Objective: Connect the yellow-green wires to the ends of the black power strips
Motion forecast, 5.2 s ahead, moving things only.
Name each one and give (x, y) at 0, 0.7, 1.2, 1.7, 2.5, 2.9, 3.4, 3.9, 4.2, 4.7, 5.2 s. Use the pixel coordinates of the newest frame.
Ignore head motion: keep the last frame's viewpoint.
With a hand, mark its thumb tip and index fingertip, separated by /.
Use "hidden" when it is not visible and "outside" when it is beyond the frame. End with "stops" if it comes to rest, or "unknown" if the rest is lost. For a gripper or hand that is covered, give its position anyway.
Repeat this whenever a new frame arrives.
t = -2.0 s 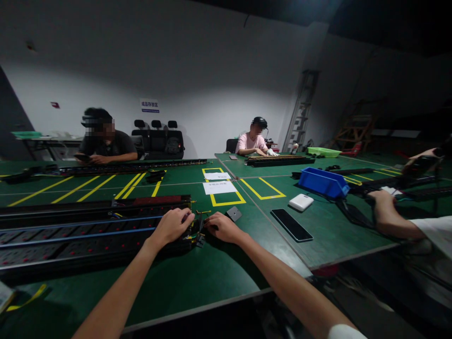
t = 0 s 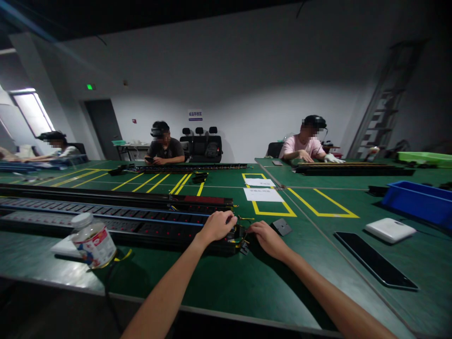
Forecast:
left hand: (237, 218)/(235, 223) (237, 216)/(235, 223) (237, 216)/(236, 222) (227, 212)/(228, 209) (225, 215)/(218, 210) (225, 216)/(219, 210) (225, 217)/(220, 211) (212, 208)/(211, 203) (217, 212)/(216, 209) stops

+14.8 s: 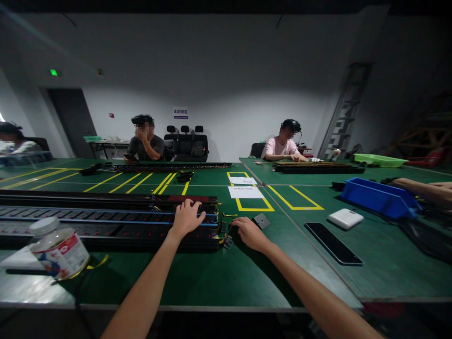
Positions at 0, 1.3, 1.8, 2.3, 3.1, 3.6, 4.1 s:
small black plastic end cap: hidden hidden (258, 218) (261, 215) (206, 221) (207, 226) (208, 227)
right hand: (242, 229)/(230, 226) (242, 226)/(232, 223) (256, 220)/(260, 213) (255, 216)/(260, 212) (209, 217)/(212, 214) (205, 227)/(210, 225) (206, 228)/(209, 226)

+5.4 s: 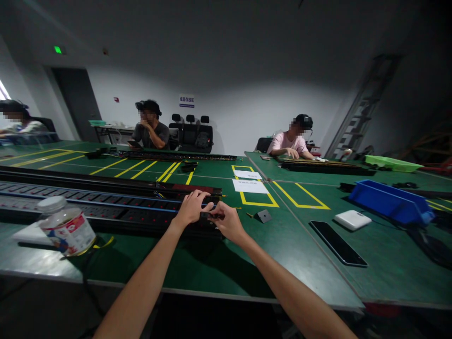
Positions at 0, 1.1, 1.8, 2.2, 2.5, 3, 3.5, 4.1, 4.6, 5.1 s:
small black plastic end cap: (212, 217) (212, 217) (213, 217) (213, 218) (213, 218) (212, 219) (212, 219) (202, 218) (202, 218) (214, 211)
right hand: (211, 218)/(213, 218) (212, 218)/(213, 219) (211, 218)/(216, 218) (212, 218)/(216, 219) (213, 218)/(214, 219) (213, 219)/(212, 220) (213, 218)/(213, 219) (212, 220)/(211, 220) (213, 220)/(211, 219) (218, 207)/(212, 202)

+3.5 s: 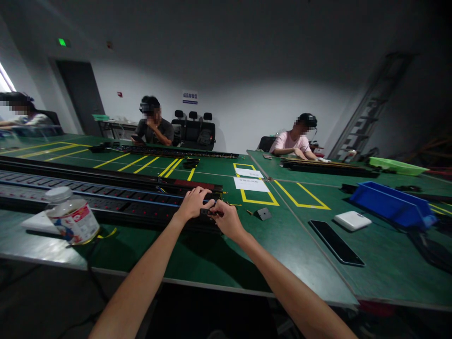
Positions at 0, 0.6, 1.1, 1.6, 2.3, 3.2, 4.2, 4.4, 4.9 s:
small black plastic end cap: (213, 214) (203, 213) (203, 213) (214, 207) (219, 210) (218, 213) (228, 201) (222, 203) (218, 210)
right hand: (213, 214)/(213, 215) (213, 215)/(212, 215) (213, 215)/(211, 214) (219, 203)/(213, 198) (215, 211)/(214, 209) (214, 214)/(214, 212) (226, 197)/(224, 193) (214, 208)/(217, 198) (212, 214)/(216, 206)

